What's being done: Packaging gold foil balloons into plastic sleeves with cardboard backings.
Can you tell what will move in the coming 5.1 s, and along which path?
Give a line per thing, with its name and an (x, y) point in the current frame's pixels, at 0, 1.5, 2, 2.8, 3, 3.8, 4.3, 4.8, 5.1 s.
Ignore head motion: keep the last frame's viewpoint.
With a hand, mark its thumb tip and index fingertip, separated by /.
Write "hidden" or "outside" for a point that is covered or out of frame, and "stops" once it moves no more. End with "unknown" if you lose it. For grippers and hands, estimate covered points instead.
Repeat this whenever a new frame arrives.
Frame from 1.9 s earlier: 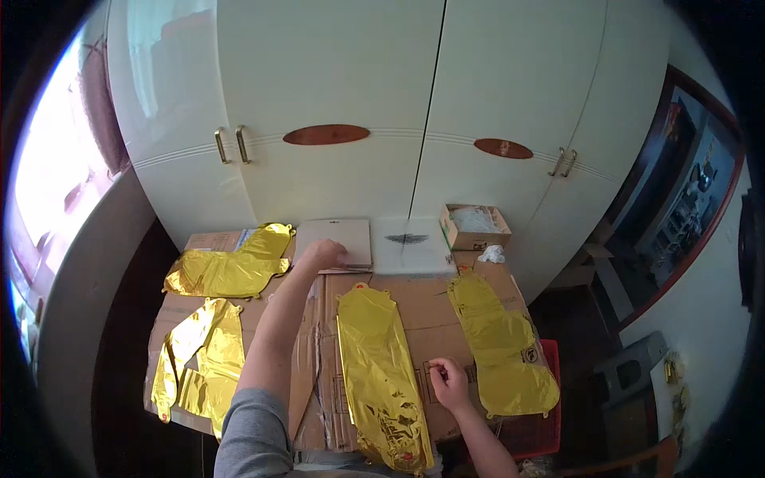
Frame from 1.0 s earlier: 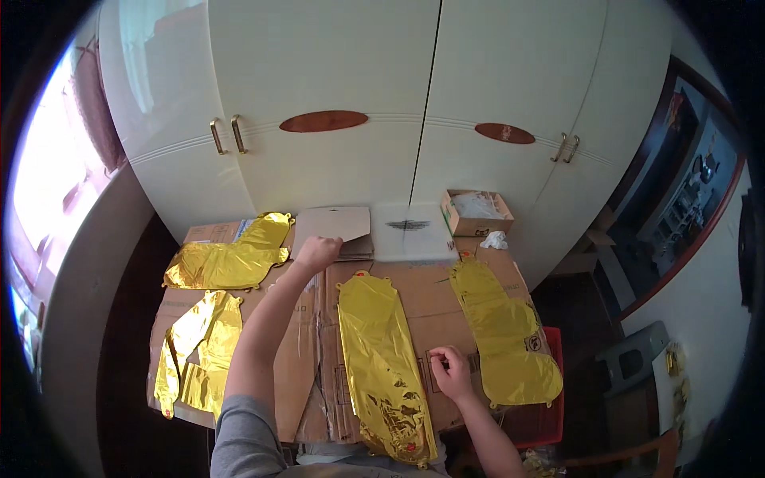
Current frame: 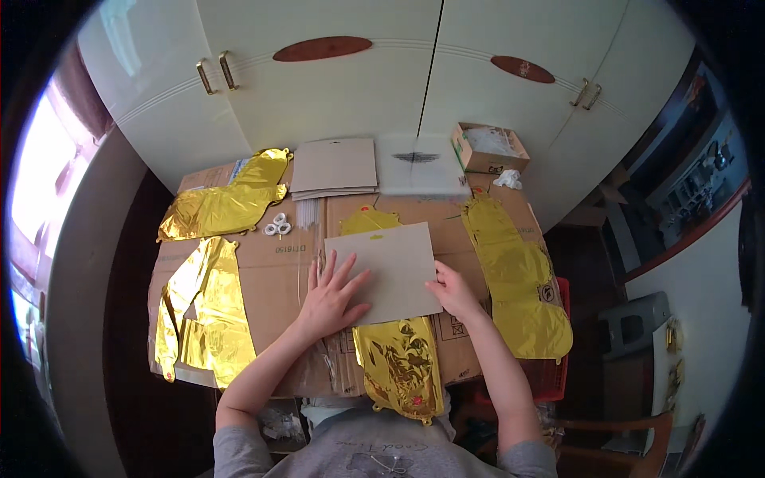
long gold foil balloon: (392, 330) (392, 330) (392, 330) (392, 330) (392, 330) (375, 327) (373, 329) (377, 333) (387, 318)
left hand: (364, 306)/(365, 271) (367, 320)/(380, 295) (367, 322)/(380, 298) (368, 322)/(381, 299) (368, 323)/(380, 300) (369, 322)/(379, 300) (369, 323)/(379, 301) (371, 319)/(387, 302) (367, 310)/(383, 298)
right hand: (426, 283)/(423, 264) (431, 292)/(421, 277) (423, 299)/(421, 278) (412, 310)/(410, 286) (412, 310)/(410, 286) (433, 385)/(419, 369) (430, 352)/(413, 345) (425, 346)/(414, 340) (423, 320)/(416, 312)

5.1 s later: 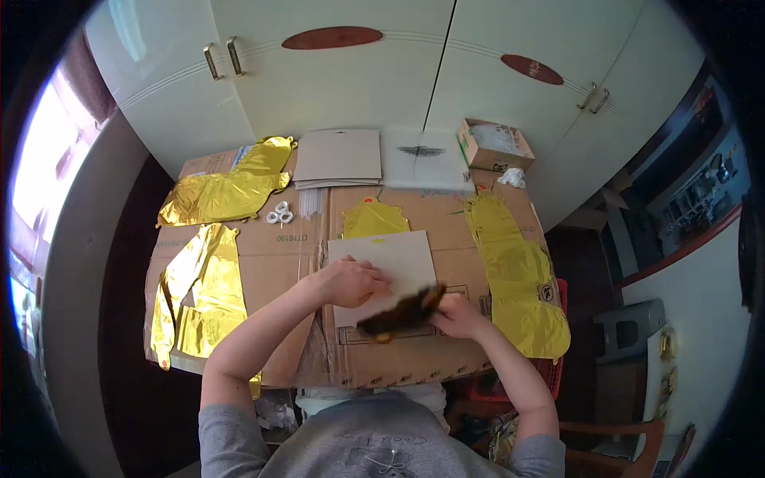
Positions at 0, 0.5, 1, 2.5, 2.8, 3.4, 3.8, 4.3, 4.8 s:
cardboard backing card with printed front: (382, 277) (385, 278) (381, 278) (382, 278) (382, 278) (382, 278) (381, 281) (379, 321) (381, 322)
long gold foil balloon: (394, 311) (391, 267) (385, 266) (380, 264) (383, 263) (382, 261) (381, 266) (381, 303) (383, 305)
left hand: (367, 302)/(383, 290) (372, 288)/(382, 277) (359, 290)/(373, 280) (414, 356)/(409, 309) (415, 357)/(410, 307) unknown
right hand: (423, 314)/(416, 305) (422, 288)/(428, 293) (411, 297)/(419, 287) (413, 290)/(415, 258) (411, 282)/(406, 261) (406, 248)/(404, 227) (409, 250)/(407, 229) (414, 310)/(420, 272) (416, 362)/(425, 302)

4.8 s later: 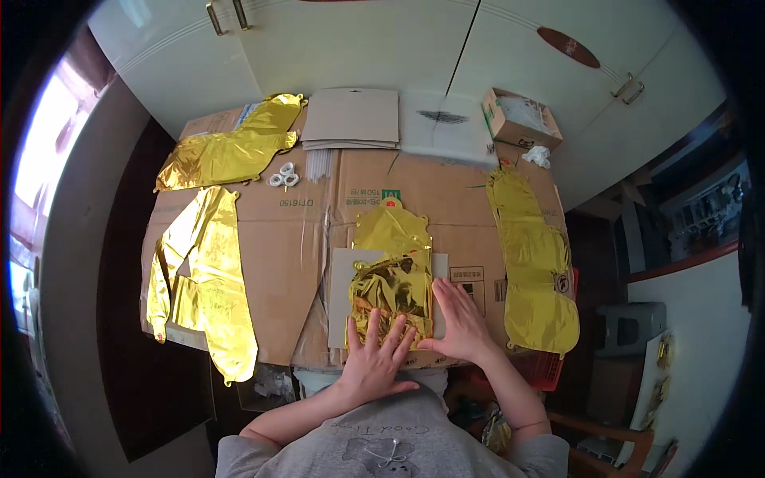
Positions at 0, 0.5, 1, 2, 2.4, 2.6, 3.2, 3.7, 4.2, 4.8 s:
cardboard backing card with printed front: (388, 300) (388, 300) (388, 300) (388, 300) (387, 299) (388, 297) (431, 238) (499, 230) (432, 224) (432, 224)
right hand: (421, 344)/(437, 281) (421, 312)/(436, 270) (422, 299)/(438, 252) (421, 253)/(438, 252) (415, 257)/(433, 241) (421, 258)/(434, 240) (492, 218)/(492, 211) (544, 224)/(549, 214) (416, 286)/(412, 259) (375, 282)/(372, 265)

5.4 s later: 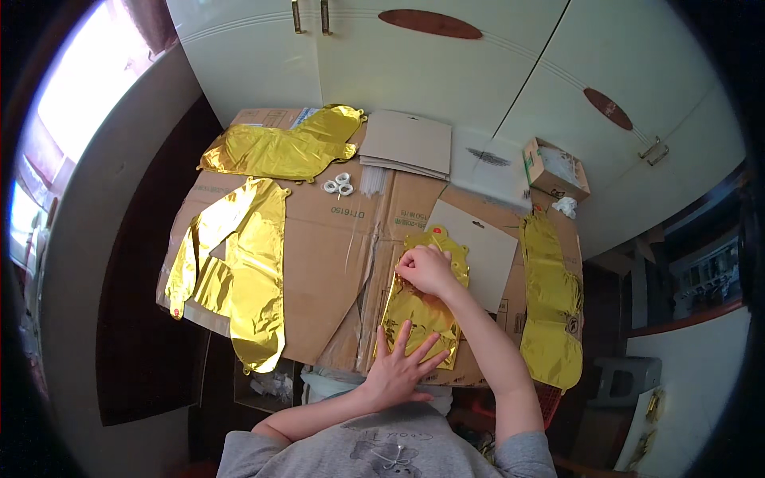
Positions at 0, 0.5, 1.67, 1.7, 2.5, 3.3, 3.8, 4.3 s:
cardboard backing card with printed front: (470, 255) (470, 255) (470, 255) (470, 255) (470, 255) (462, 250) (502, 234) (431, 367)
long gold foil balloon: (424, 301) (424, 301) (424, 302) (423, 302) (425, 300) (430, 299) (437, 298) (451, 276)
right hand: (397, 269)/(404, 271) (396, 268)/(399, 270) (384, 318)/(394, 258) (384, 315)/(395, 256) (388, 258)/(398, 229) (480, 265)/(515, 231) (533, 241)/(533, 237) (473, 398)/(463, 391)

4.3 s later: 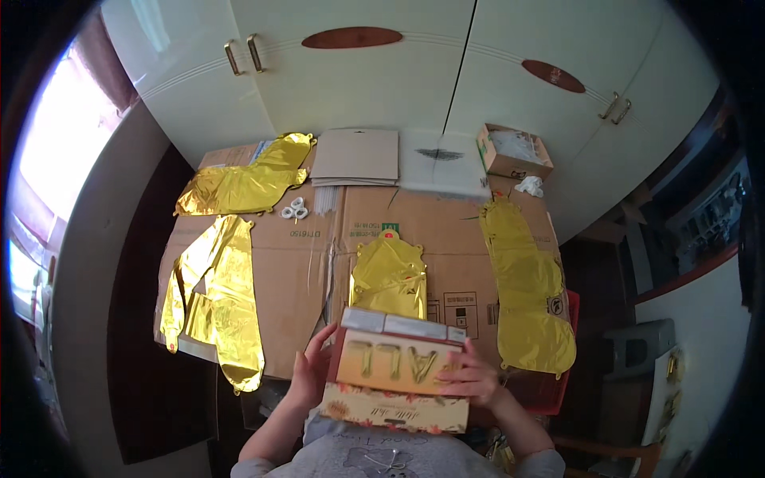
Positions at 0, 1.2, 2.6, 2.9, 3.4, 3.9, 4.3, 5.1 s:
cardboard backing card with printed front: (397, 369) (387, 337) stops
long gold foil balloon: (388, 287) (388, 287) (379, 268) (379, 266) (378, 268) (371, 287) (381, 323) (383, 316)
left hand: (302, 349)/(330, 321) (358, 338)/(354, 308) (396, 363)/(398, 327) (397, 365)/(400, 326) (398, 369)/(401, 329) (399, 368)/(399, 330) (397, 368)/(396, 334) (398, 368)/(394, 338)
right hand: (449, 395)/(437, 390) (420, 348)/(413, 333) (405, 288)/(417, 258) (404, 285)/(416, 266) (401, 284)/(413, 272) (419, 296)/(415, 290) (418, 314)/(415, 310) (413, 329)/(404, 321)

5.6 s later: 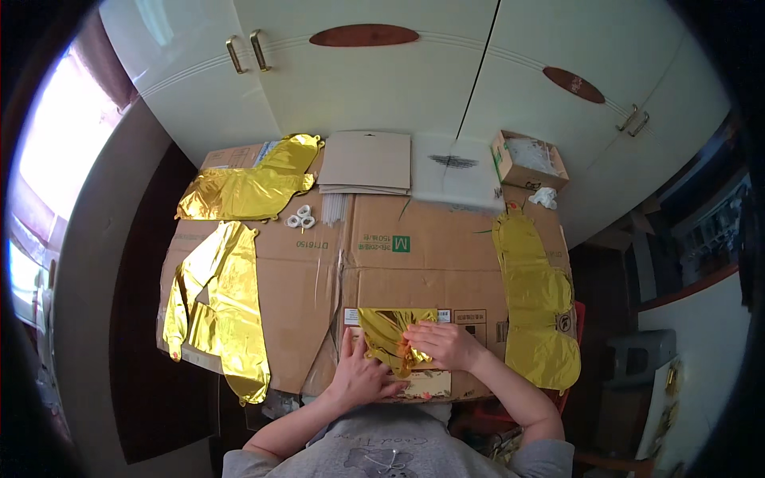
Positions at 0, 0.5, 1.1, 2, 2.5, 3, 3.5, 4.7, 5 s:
left hand: (404, 385)/(396, 353) (389, 347)/(385, 318) (403, 352)/(395, 311) unknown
right hand: (421, 355)/(412, 341) (419, 358)/(414, 343) (401, 336)/(402, 310) (404, 343)/(419, 308) (404, 341)/(423, 309) (419, 405)/(415, 385) (427, 385)/(424, 370) (436, 334)/(440, 317) (441, 325)/(439, 318)

